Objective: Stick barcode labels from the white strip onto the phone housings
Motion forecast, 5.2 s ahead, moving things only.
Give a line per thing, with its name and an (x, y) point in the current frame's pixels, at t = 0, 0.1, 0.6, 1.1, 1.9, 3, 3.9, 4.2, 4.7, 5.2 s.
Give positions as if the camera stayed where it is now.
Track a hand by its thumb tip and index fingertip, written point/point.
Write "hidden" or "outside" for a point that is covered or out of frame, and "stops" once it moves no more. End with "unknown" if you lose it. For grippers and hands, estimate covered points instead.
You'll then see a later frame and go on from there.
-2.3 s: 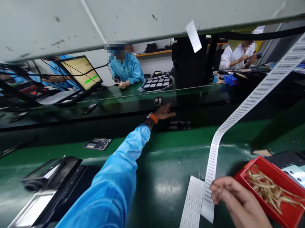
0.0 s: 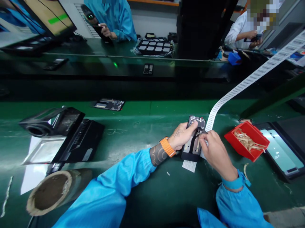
black phone housing: (193, 139) (192, 138) (193, 141) (192, 141) (196, 143) (188, 138) (199, 153) (199, 159) (193, 146) (179, 132)
long white barcode label strip: (250, 80) (250, 80) (250, 80) (250, 80) (250, 80) (252, 77) (268, 70) (274, 88) (256, 88) (256, 88)
small barcode label: hidden hidden hidden hidden hidden hidden (220, 147) (220, 147) (237, 139) (177, 157)
right hand: (202, 138)/(201, 141) (202, 139)/(202, 143) (202, 137)/(201, 134) (203, 142)/(204, 148) (197, 139)/(195, 140) (208, 150)/(211, 142) (220, 149)/(218, 145) (223, 151)/(219, 149) (234, 141)/(234, 140) (178, 154)/(182, 158)

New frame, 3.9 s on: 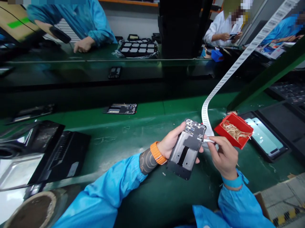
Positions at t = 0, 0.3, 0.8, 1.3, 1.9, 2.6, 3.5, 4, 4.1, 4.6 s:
black phone housing: (187, 149) (188, 155) (183, 143) (168, 131) (169, 132) (164, 134) (168, 142) (173, 144) (173, 142) (177, 146)
long white barcode label strip: (237, 65) (244, 80) (226, 92) stops
small white sticker sheet: (181, 162) (181, 162) (181, 162) (181, 162) (183, 153) (185, 146) (184, 152) (182, 163) stops
small barcode label: (209, 141) (209, 140) (221, 131) (168, 157) (167, 157) hidden hidden hidden hidden hidden
left hand: (185, 121)/(207, 139) (181, 121)/(210, 139) (182, 117)/(187, 127) (173, 117)/(178, 120) (170, 118)/(175, 122) (171, 121)/(181, 124) (178, 117)/(185, 133) (173, 116)/(193, 128) (171, 113)/(193, 126) (173, 118)/(195, 120)
right hand: (209, 142)/(207, 139) (212, 143)/(208, 143) (218, 132)/(219, 132) (169, 153)/(173, 157) (167, 154)/(175, 157) (187, 132)/(188, 129) (194, 131)/(194, 132) (195, 131)/(196, 129) (195, 131)/(200, 124) (198, 127)/(199, 133)

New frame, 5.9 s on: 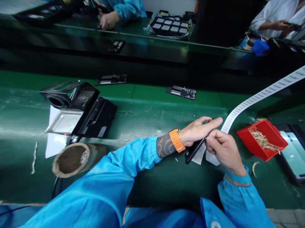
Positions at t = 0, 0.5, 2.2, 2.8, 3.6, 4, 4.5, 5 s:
black phone housing: (196, 148) (209, 129) (179, 48) stops
black phone housing: (183, 92) (183, 92) (183, 92) (220, 104) (223, 130) (228, 131) (223, 136) (219, 131)
left hand: (221, 119)/(217, 124) (215, 104)/(206, 101) (203, 74)/(199, 69) (213, 113)/(207, 98) (222, 116)/(216, 115) (223, 116)/(216, 116) (222, 120)/(220, 120) (204, 102)/(216, 124)
right hand: (206, 136)/(210, 146) (211, 136)/(217, 136) (238, 131)/(235, 131) (227, 125)/(225, 119) (220, 126)/(219, 122) (219, 128)/(213, 123) (215, 130)/(214, 133) (216, 132)/(215, 133)

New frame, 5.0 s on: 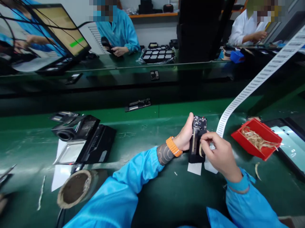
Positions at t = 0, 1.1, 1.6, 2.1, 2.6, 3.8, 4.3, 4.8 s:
black phone housing: (198, 139) (188, 131) (189, 136) (190, 140) (191, 145) (207, 149) (204, 150) hidden
long white barcode label strip: (255, 82) (255, 82) (255, 82) (255, 82) (255, 89) (275, 74) (263, 74) (263, 74)
small barcode label: hidden hidden hidden hidden hidden (232, 138) (255, 134) (246, 129)
tan adhesive backing strip: (201, 149) outside hidden hidden hidden hidden hidden hidden
left hand: (191, 113)/(204, 131) (185, 107)/(201, 117) unknown
right hand: (204, 139)/(203, 140) outside outside outside (216, 160)/(214, 149) (233, 139)/(231, 139) (254, 135)/(255, 135) (245, 134)/(251, 134)

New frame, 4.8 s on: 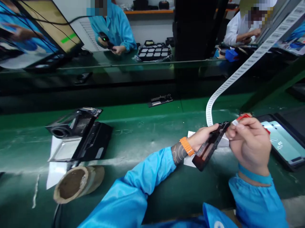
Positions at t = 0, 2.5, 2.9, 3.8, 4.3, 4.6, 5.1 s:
black phone housing: hidden (195, 130) (189, 126) (159, 83) (151, 71) stops
black phone housing: (161, 101) (161, 101) (161, 101) (161, 101) (161, 101) (186, 90) (210, 94)
long white barcode label strip: (243, 70) (289, 51) (241, 86) (241, 86) (236, 90) (250, 79) (251, 76)
right hand: (234, 126)/(239, 126) (227, 135)/(222, 130) (197, 134)/(198, 124) (217, 128)/(213, 125) (208, 145)/(203, 140) (213, 134)/(212, 134) (211, 124)/(213, 117)

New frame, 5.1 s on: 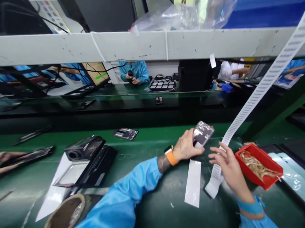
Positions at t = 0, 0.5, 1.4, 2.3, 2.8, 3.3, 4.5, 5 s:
black phone housing: (202, 136) (202, 164) (195, 161) (190, 154) (195, 163) (196, 160) (192, 164) (197, 167)
long white barcode label strip: (260, 94) (260, 94) (260, 94) (260, 94) (260, 94) (260, 94) (248, 108) (235, 102)
left hand: (204, 146)/(196, 128) (207, 161)/(204, 151) (201, 145)/(204, 151) (183, 134)/(198, 147) (193, 139)/(203, 156) (189, 136)/(203, 151) (195, 140)/(205, 158) (199, 144)/(214, 160)
right hand: (213, 153)/(216, 144) (208, 150)/(205, 154) (204, 159)/(202, 160) (209, 167)/(211, 172) (198, 159)/(194, 159) (213, 161)/(214, 166) (216, 175)/(220, 166) (215, 162)/(215, 158)

